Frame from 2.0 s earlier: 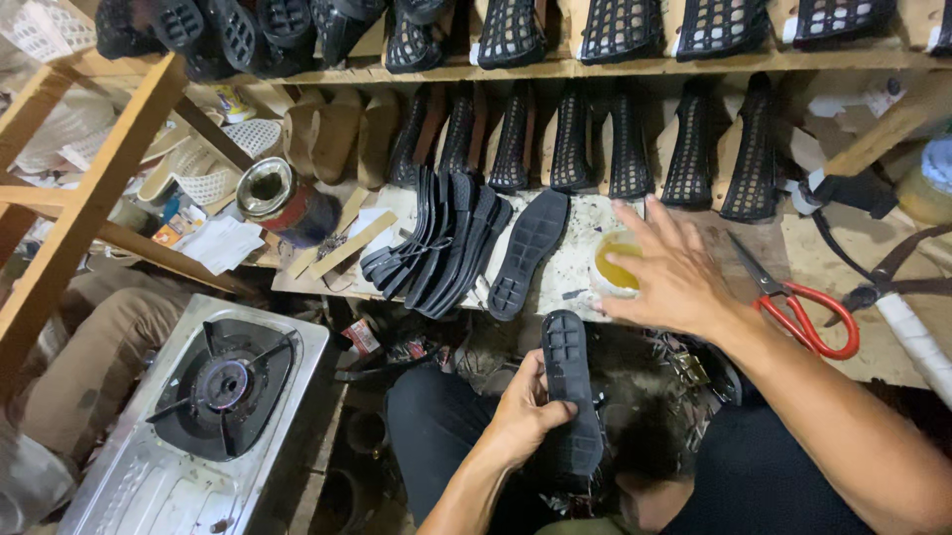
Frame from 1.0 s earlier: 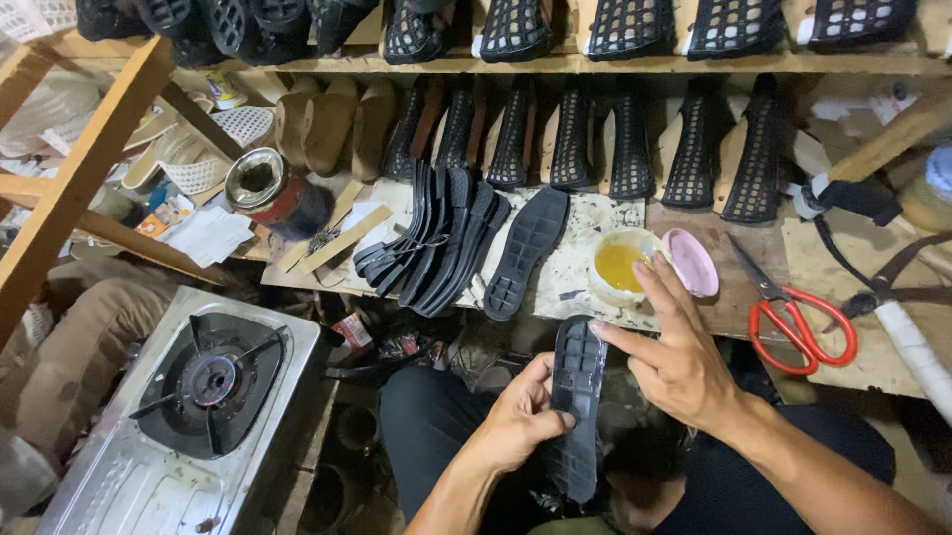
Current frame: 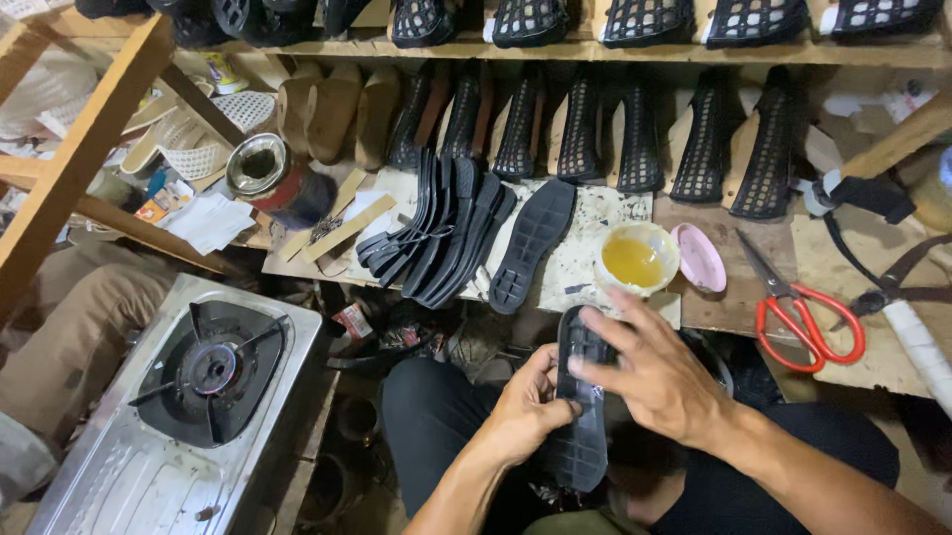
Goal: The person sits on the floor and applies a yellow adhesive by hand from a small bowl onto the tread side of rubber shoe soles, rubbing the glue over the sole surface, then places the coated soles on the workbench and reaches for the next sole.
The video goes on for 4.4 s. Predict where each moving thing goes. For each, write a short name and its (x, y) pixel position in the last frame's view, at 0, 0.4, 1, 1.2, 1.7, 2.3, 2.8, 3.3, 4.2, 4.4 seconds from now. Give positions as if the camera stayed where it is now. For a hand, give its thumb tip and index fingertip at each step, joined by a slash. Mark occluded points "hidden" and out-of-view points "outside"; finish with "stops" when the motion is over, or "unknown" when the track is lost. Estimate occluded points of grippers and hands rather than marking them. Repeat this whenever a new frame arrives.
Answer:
black rubber shoe sole: (582, 398) (563, 381) (569, 389) (573, 394) (568, 377) (567, 363) (577, 366) (555, 338) (569, 350) (565, 357)
left hand: (576, 409)/(582, 353) (550, 387)/(566, 350) (539, 399)/(570, 339) (545, 403)/(581, 342) (546, 385)/(572, 329) (570, 405)/(577, 342) (572, 391)/(579, 326) (561, 355)/(550, 289) (551, 380)/(571, 319) (547, 390)/(574, 332)
right hand: (622, 366)/(583, 359) (609, 304)/(616, 263) (623, 384)/(591, 360) (629, 373)/(581, 365) (625, 399)/(601, 398) (621, 378)/(590, 352) (638, 377)/(598, 360) (627, 385)/(588, 381) (626, 412)/(594, 403) (659, 394)/(614, 377)

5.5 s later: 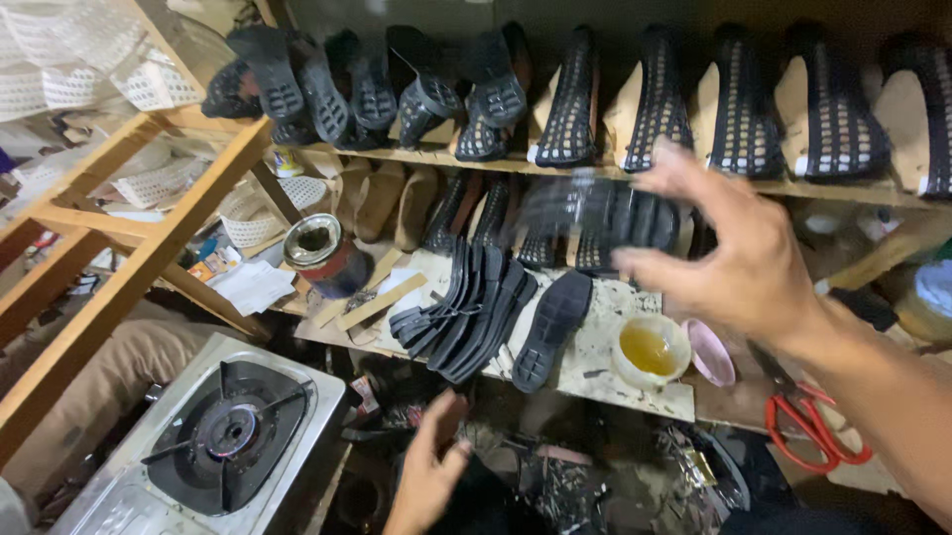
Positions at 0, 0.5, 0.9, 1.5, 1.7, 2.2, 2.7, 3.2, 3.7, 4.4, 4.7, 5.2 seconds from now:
black rubber shoe sole: (598, 213) (568, 58) (609, 147) stops
black rubber shoe sole: (552, 328) (552, 328) (552, 328) (551, 326) (524, 401) (543, 474) (570, 477) (589, 498) (589, 489) (595, 505) (596, 507) (589, 512)
left hand: (465, 440)/(451, 392) (475, 451)/(477, 417) (485, 449)/(486, 413) (488, 445)/(487, 418) (481, 431)/(506, 420) (533, 477)/(546, 448) (562, 465)/(579, 440) (581, 485)/(599, 451) (585, 479)/(590, 427) (592, 502)/(597, 444) (590, 506)/(597, 451) (579, 500)/(595, 446)
right hand: (628, 265)/(652, 174) (579, 110)/(628, 19) (583, 176)/(618, 95) (529, 369)/(525, 332) (533, 486)/(521, 445) (630, 394)/(637, 351) (649, 444)/(635, 424) (657, 458)/(621, 433) (630, 489)/(623, 421) (616, 477)/(607, 432) (623, 473)/(609, 431) (650, 460)/(624, 427)

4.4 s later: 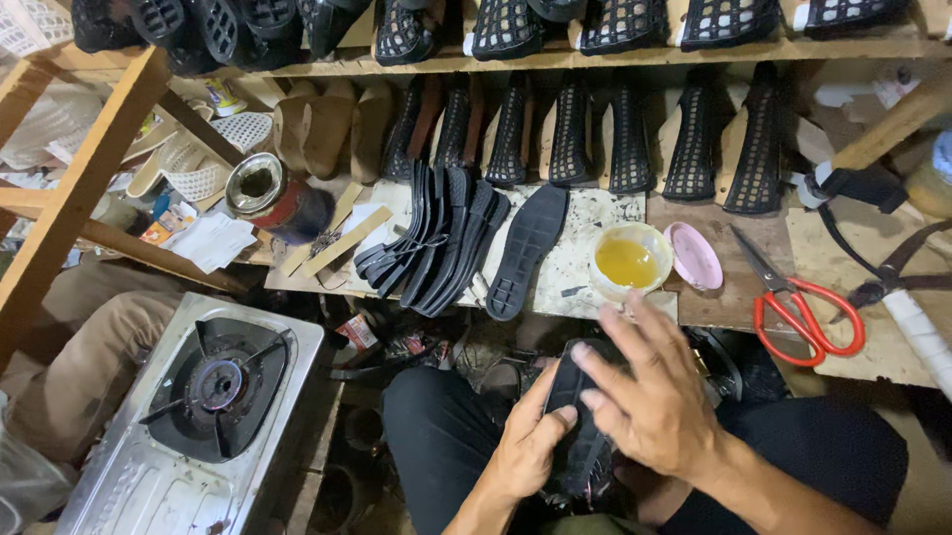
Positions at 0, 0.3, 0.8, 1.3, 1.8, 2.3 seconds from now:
black rubber shoe sole: (577, 416) (579, 417) (572, 422) (533, 371) (549, 384) (568, 392)
left hand: (569, 416)/(575, 359) (568, 420)/(575, 366) (556, 416)/(573, 361) (519, 359)/(528, 334) (542, 401)/(559, 365) (547, 414)/(571, 367)
right hand: (589, 393)/(578, 349) (595, 389)/(579, 349) (622, 374)/(595, 342) (580, 442)/(578, 360) (608, 312)/(609, 256) (632, 344)/(609, 326)

